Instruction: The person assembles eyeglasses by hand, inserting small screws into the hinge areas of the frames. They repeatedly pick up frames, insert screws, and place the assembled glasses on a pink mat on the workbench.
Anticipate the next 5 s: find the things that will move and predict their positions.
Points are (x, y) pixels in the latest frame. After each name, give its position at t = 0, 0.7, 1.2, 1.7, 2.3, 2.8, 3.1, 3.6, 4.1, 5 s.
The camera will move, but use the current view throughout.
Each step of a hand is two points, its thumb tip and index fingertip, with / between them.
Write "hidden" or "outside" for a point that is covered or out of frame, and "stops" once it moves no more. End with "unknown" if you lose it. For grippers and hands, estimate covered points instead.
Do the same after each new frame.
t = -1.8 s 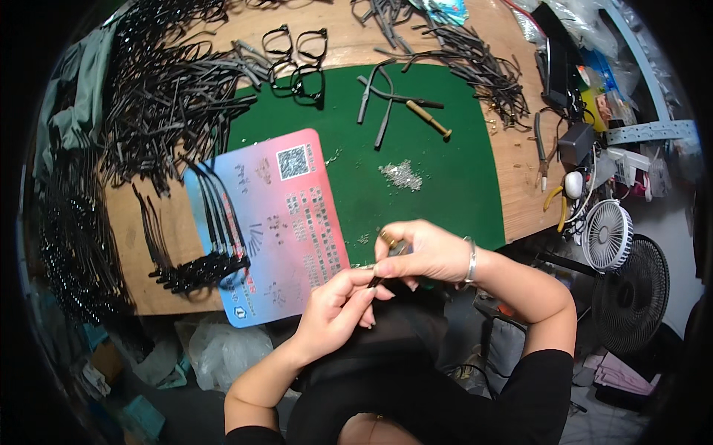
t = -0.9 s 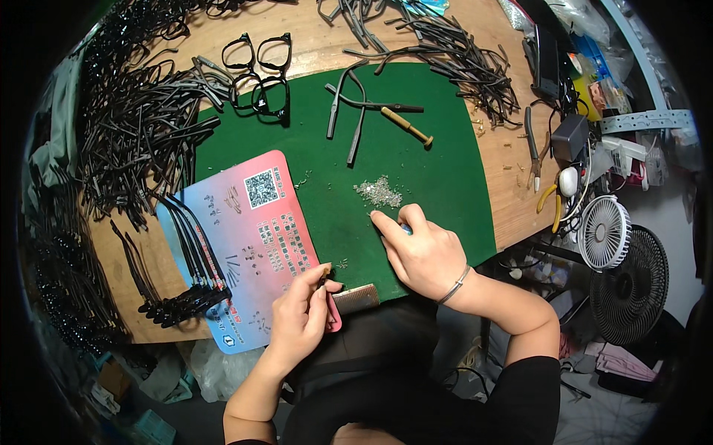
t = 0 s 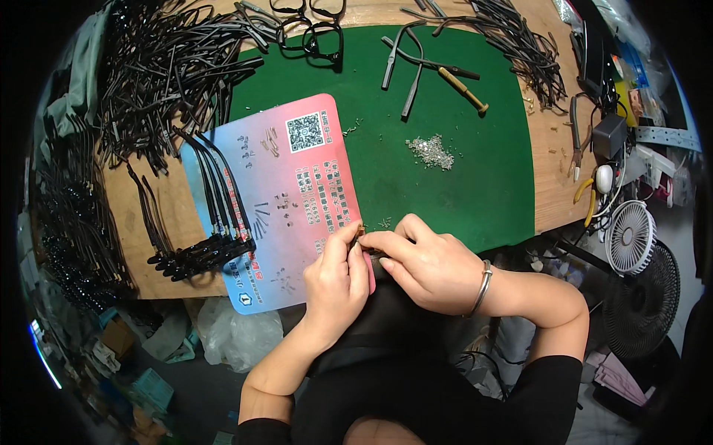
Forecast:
small brass-tipped screwdriver: (381, 254) (384, 248) (377, 246) (389, 254) (391, 256) (400, 249) (378, 251) (379, 255) (391, 250) (414, 240)
dark eyeglass temple arm: (353, 244) (353, 244) (344, 242) (333, 307) (338, 304) (355, 245) (355, 243) (357, 242) (355, 241) (381, 268)
left hand: (355, 244)/(355, 225) (354, 241)/(356, 219) (350, 240)/(357, 222) (361, 248)/(372, 233) (362, 248)/(370, 233) (357, 246)/(360, 226) (356, 242)/(358, 223) (357, 243)/(359, 222) (354, 242)/(358, 223) (383, 268)/(386, 263)
right hand: (389, 265)/(376, 243) (384, 251)/(361, 234) (378, 251)/(362, 239) (389, 262)/(371, 243) (390, 266)/(373, 247) (390, 267)/(376, 243) (386, 261)/(374, 241) (386, 266)/(373, 241) (390, 269)/(378, 240) (393, 254)/(400, 246)

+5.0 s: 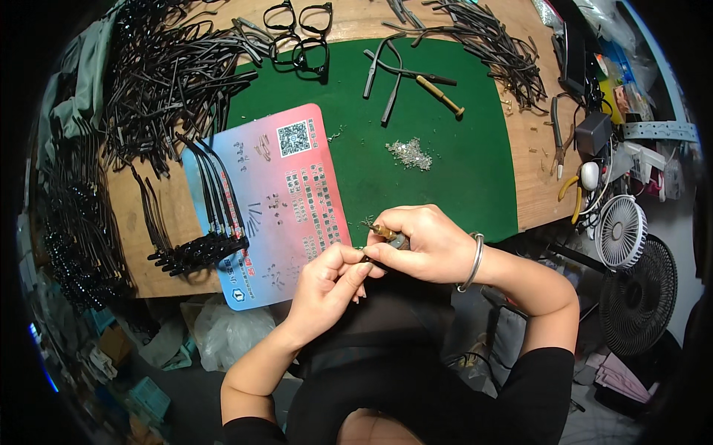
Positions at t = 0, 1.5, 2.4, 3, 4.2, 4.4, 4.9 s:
small brass-tipped screwdriver: (393, 237) (534, 114) (405, 224) (413, 229) (441, 200) (421, 212) (361, 246)
dark eyeglass temple arm: (363, 265) (295, 257) (344, 296) (321, 275) (316, 259) (317, 252) (331, 249)
dark eyeglass temple arm: (398, 81) (322, 258) (361, 268) (345, 257) (338, 244) (335, 236) (338, 237)
left hand: (366, 265)/(369, 261) (328, 251)/(328, 245) (372, 272)/(384, 262) (340, 264)/(350, 242) (338, 249)/(346, 227) (337, 244)/(343, 224) (341, 240)/(341, 219)
right hand: (373, 250)/(381, 243) (509, 114)/(516, 120) (375, 261)/(378, 243) (389, 254)/(400, 209) (428, 213)/(417, 179) (426, 214)/(413, 185) (370, 256)/(359, 236)

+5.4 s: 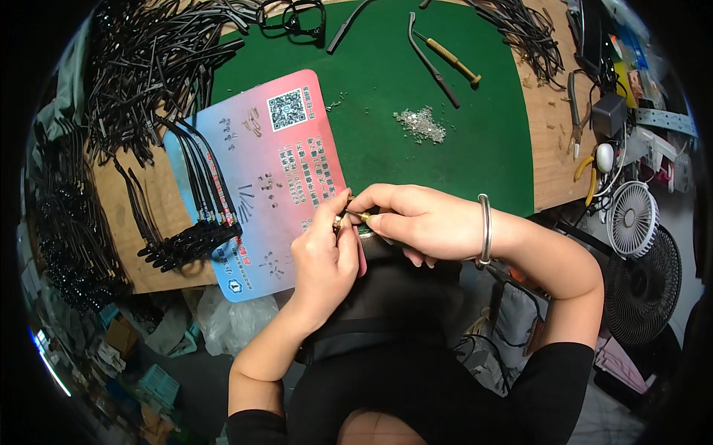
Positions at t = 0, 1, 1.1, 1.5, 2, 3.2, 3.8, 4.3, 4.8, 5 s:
small brass-tipped screwdriver: (370, 218) (414, 187) (411, 177) (404, 199) (394, 226) (416, 213) (420, 212) (416, 212) (401, 208) (395, 206)
dark eyeglass temple arm: (336, 230) (304, 237) (304, 264) (279, 312) (295, 236) (334, 283) (341, 284) (328, 287) (320, 288) (321, 285)
dark eyeglass temple arm: (344, 211) (310, 231) (310, 268) (280, 293) (283, 214) (290, 264) (290, 259) (272, 223) (270, 200) (269, 198)
black eyeglass front frame: (308, 10) (308, 10) (308, 10) (312, 6) (306, 212) (341, 271) (344, 270) (339, 272) stops
left hand: (344, 221)/(343, 192) (316, 198)/(328, 175) (307, 205)/(314, 189) (299, 288)/(306, 229) (295, 198)/(294, 200) (312, 214)/(313, 209) (326, 220)/(328, 207) (330, 216)/(333, 203) (329, 209)/(330, 201) (329, 209)/(329, 201)
right hand: (372, 218)/(358, 223) (407, 199)/(400, 173) (403, 179)/(401, 161) (330, 11)/(334, 8) (388, 235)/(378, 208) (409, 237)/(406, 193) (411, 227)/(391, 198) (402, 235)/(377, 207) (377, 235)/(348, 213) (376, 234)/(345, 212)

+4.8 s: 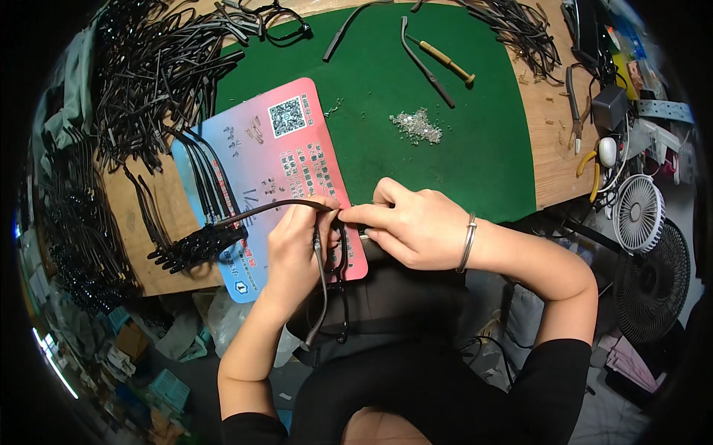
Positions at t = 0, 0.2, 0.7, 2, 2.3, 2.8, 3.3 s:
small brass-tipped screwdriver: (401, 209) (395, 208) (380, 205) (425, 207) (428, 205) (409, 242) (387, 248)
dark eyeglass temple arm: (323, 289) (324, 286) (334, 287) (334, 309) (338, 333) (306, 321) (307, 325)
dark eyeglass temple arm: (274, 205) (273, 203) (283, 192) (282, 134) (254, 130) (235, 116) (235, 117)
black eyeglass front frame: (340, 274) (338, 276) (338, 277) (315, 211) (312, 202) (317, 196) (319, 196)
left hand: (331, 213)/(331, 205) (331, 212)/(331, 204) (333, 210)/(330, 206) (342, 288)/(344, 278) (341, 272)/(345, 263) (339, 264)/(334, 262) (333, 264)/(332, 261)
right hand: (378, 237)/(349, 216) (376, 235)/(346, 215) (377, 227)/(355, 205) (418, 224)/(395, 199) (420, 219)/(396, 193) (396, 268)/(367, 250) (383, 268)/(350, 255)

